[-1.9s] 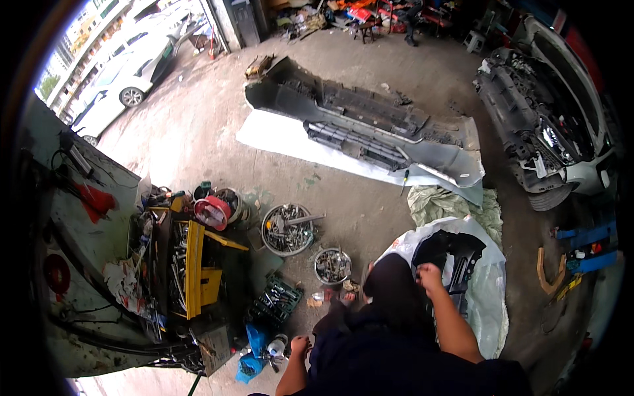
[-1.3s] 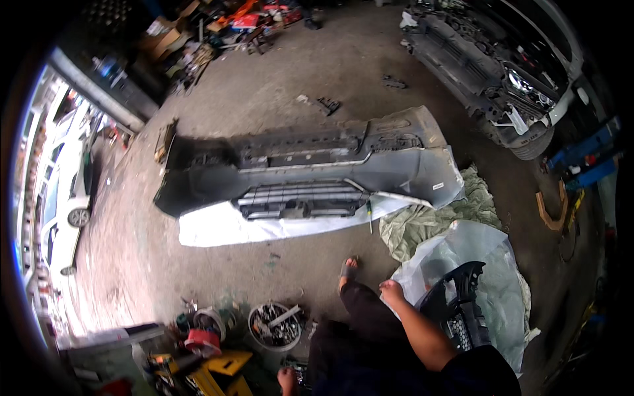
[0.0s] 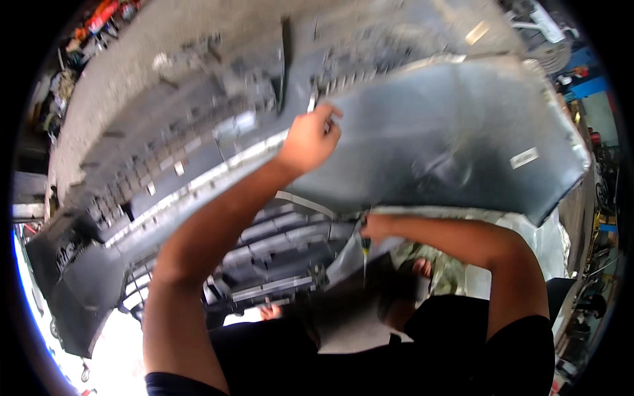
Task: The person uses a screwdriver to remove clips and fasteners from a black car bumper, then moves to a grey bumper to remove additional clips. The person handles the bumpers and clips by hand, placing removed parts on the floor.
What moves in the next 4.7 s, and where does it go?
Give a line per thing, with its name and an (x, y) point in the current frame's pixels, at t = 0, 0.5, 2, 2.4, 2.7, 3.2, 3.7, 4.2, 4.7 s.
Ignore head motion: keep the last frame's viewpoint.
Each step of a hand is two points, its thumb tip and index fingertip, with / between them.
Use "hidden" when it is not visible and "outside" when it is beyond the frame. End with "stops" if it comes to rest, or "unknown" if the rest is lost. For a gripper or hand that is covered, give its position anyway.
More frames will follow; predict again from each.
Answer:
green and yellow screwdriver: (366, 251) (377, 82) (492, 19) (490, 16) (483, 14) (489, 17) (454, 10) (494, 36) (495, 41)
left hand: (335, 125)/(339, 113) (252, 117)/(251, 113) (227, 142)/(225, 144) (224, 142)/(226, 144) (222, 140)/(218, 145) (231, 135)/(226, 144) (297, 69)/(294, 66) (393, 64)/(383, 30) (400, 75)/(383, 50)
right hand: (369, 245)/(368, 236) (381, 33)/(390, 50) outside outside outside outside (435, 2)/(437, 10) (489, 2)/(489, 13) (484, 14)/(482, 22)

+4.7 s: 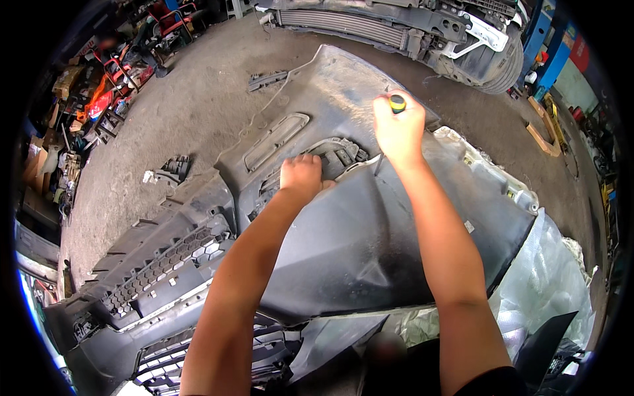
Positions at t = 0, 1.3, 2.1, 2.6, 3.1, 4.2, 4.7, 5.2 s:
green and yellow screwdriver: (387, 134) (403, 188) (385, 166) (333, 149) (351, 153) (269, 212) stops
left hand: (332, 186)/(313, 164) (342, 187)/(326, 163) (335, 189)/(318, 165) (342, 192)/(328, 167) (333, 197)/(321, 164) (225, 263)/(219, 258) (238, 238)/(237, 236) (252, 211)/(262, 211)
right hand: (377, 99)/(379, 109) (404, 195)/(407, 193) (375, 159)/(385, 160) (314, 117)/(330, 121) (341, 108)/(361, 114) (272, 198)/(277, 187) (265, 204)/(277, 191) (273, 202)/(278, 193)

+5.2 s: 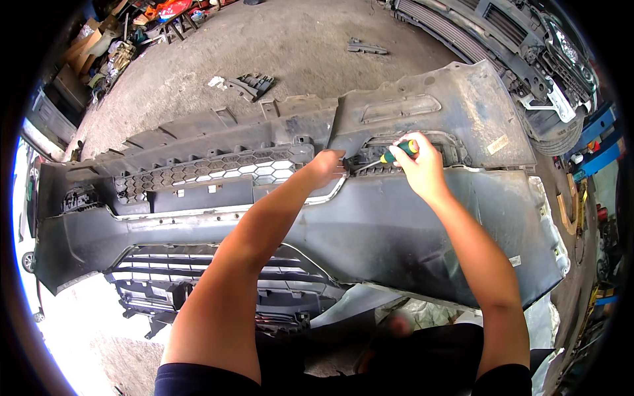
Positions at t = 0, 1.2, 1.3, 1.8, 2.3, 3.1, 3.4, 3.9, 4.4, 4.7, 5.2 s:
green and yellow screwdriver: (384, 158) (382, 158) (381, 156) (373, 157) (377, 146) (383, 129) (382, 155) (380, 155) (378, 155) (374, 159) (376, 162)
left hand: (343, 151)/(346, 156) (349, 152)/(346, 157) (350, 153)/(346, 156) (344, 154)/(347, 144) (350, 167)/(349, 154) (344, 176)/(342, 165) (341, 177)/(342, 167) (347, 181)/(346, 159) (353, 182)/(350, 161) (350, 172)/(350, 166) (350, 179)/(350, 166)
right hand: (394, 149)/(400, 144) (388, 145)/(406, 144) (384, 150)/(395, 139) (376, 152)/(377, 141) (372, 150)/(378, 143) (382, 107)/(380, 120) (379, 132)/(378, 142) (391, 131)/(380, 142) (380, 146)/(389, 140) (376, 148)/(392, 146) (382, 158)/(384, 151)

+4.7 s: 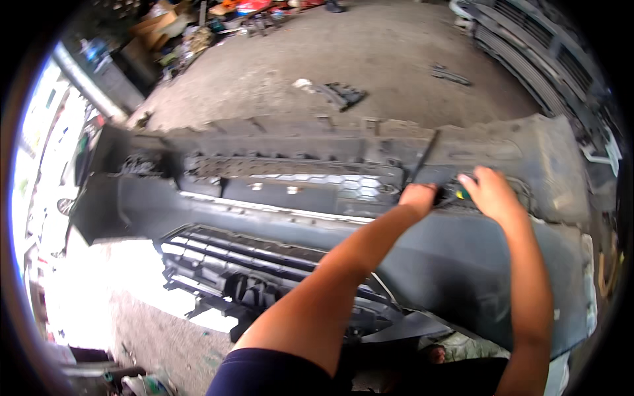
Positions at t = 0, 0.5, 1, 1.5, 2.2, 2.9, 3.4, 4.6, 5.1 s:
left hand: (430, 199)/(430, 193) (427, 206)/(429, 193) (432, 209)/(433, 197) (434, 212)/(435, 194) (435, 210)/(436, 195) (436, 205)/(439, 195) (427, 202)/(427, 194) (418, 210)/(429, 190) (428, 216)/(430, 195)
right hand: (465, 184)/(478, 184) (468, 194)/(470, 187) (469, 201)/(471, 192) (470, 205)/(477, 198) (476, 207)/(484, 202) (474, 199)/(477, 188) (462, 191)/(473, 192) (480, 149)/(474, 166) (464, 177)/(462, 194)

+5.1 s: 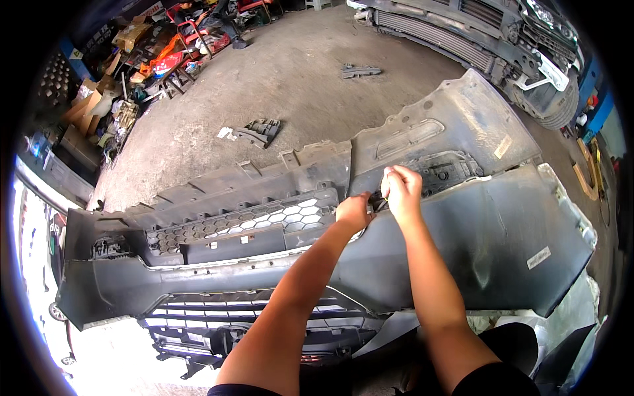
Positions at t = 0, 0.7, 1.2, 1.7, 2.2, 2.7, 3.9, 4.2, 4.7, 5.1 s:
green and yellow screwdriver: (385, 196) (393, 194) (387, 200) (397, 193) (406, 183) (404, 195) (404, 186) (402, 185) (401, 186) (384, 189)
left hand: (373, 216)/(367, 196) (370, 211)/(369, 200) (373, 210)/(371, 199) (370, 207)/(372, 197) (371, 206)/(373, 196) (374, 206)/(375, 197) (383, 207)/(380, 190) (389, 208)/(387, 189) stops
right hand: (384, 169)/(388, 185) (409, 160)/(402, 173) (400, 169)/(397, 186) (419, 159)/(411, 172) (420, 149)/(417, 162) (407, 188)/(414, 193) (404, 182)/(408, 179) (416, 184)/(408, 178) (408, 180)/(413, 178) (390, 176)/(393, 168)

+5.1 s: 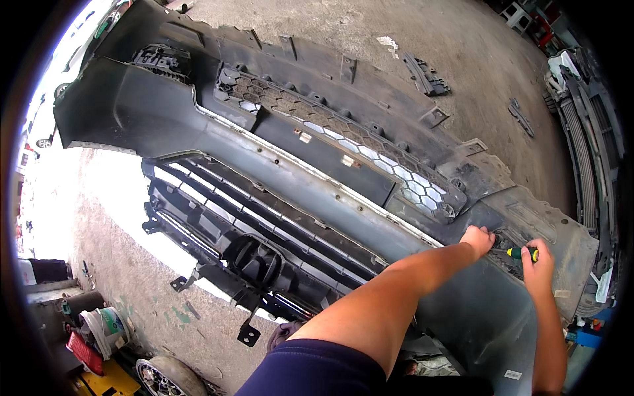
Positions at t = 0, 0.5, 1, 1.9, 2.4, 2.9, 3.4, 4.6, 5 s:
green and yellow screwdriver: (511, 252) (515, 260) (516, 266) (510, 270) (512, 277) (515, 280) (563, 286) (545, 277) (545, 277)
left hand: (481, 247)/(487, 235) (476, 247)/(485, 236) (469, 240)/(477, 232) (467, 245)/(475, 237) (471, 243)/(477, 239) (473, 240)/(478, 237) (479, 253)/(478, 249) (469, 224)/(460, 239) (470, 220)/(461, 239)
right hand: (524, 251)/(529, 248) (528, 265)/(533, 261) (522, 270)/(531, 264) (515, 271)/(524, 266) (511, 280)/(520, 277) (516, 280)/(521, 281) (578, 282)/(583, 280) (557, 273)/(563, 275) (556, 273)/(563, 274)

